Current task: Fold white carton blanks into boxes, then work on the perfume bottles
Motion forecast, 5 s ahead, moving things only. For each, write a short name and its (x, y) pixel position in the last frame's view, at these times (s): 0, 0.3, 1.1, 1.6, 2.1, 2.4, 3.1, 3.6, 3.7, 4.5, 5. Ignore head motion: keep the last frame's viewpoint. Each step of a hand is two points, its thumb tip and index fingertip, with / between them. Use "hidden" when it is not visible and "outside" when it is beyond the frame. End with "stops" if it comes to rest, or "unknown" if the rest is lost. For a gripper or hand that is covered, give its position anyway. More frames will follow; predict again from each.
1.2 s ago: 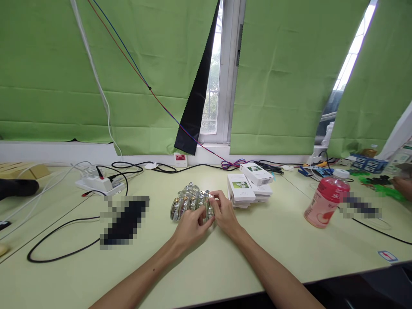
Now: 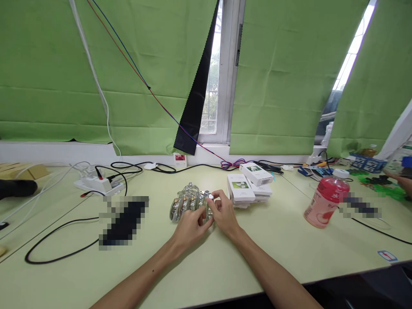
right hand: (209, 198)/(210, 198) (211, 198)/(206, 194) (210, 198)/(209, 199) (209, 198)/(210, 199) (208, 198)/(211, 201) (208, 199)/(212, 200) (207, 199)/(213, 201) (207, 200)/(212, 202) (207, 201)/(211, 203) (214, 198)/(214, 201) (218, 197)/(217, 193)

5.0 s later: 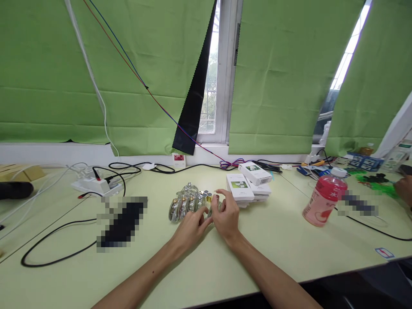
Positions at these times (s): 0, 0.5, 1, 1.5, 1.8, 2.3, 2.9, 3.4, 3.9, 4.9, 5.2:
clear glass perfume bottle with silver cap: (217, 205) (218, 205) (217, 205) (217, 198) (218, 195) (218, 192) stops
left hand: (211, 217)/(208, 222) (212, 225)/(212, 223) (210, 218)/(210, 222) (202, 226)/(204, 231) (205, 223)/(207, 228) (208, 222)/(207, 229) (209, 222)/(207, 229) (209, 221)/(205, 231) (207, 214)/(204, 221) (204, 207)/(196, 221) (206, 210)/(198, 222)
right hand: (217, 197)/(216, 193) (219, 197)/(216, 196) (217, 200)/(215, 195) (208, 206)/(205, 207) (211, 205)/(207, 205) (214, 203)/(210, 199) (216, 205)/(212, 197) (218, 208)/(212, 195) (213, 205)/(209, 191) (214, 205)/(205, 193) (215, 203)/(207, 194)

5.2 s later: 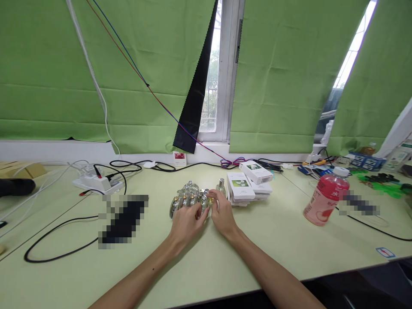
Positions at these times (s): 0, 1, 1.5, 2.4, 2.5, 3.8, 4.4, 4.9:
clear glass perfume bottle with silver cap: (203, 200) (205, 206) (205, 207) (205, 211) stops
left hand: (207, 208)/(198, 220) (207, 213)/(199, 217) (205, 214)/(196, 220) (207, 216)/(198, 223) stops
right hand: (216, 202)/(207, 192) (218, 200)/(210, 196) (216, 204)/(208, 192) (211, 209)/(202, 195) (212, 209)/(202, 195) (209, 209)/(200, 201) (211, 209)/(201, 201) (210, 215)/(199, 200)

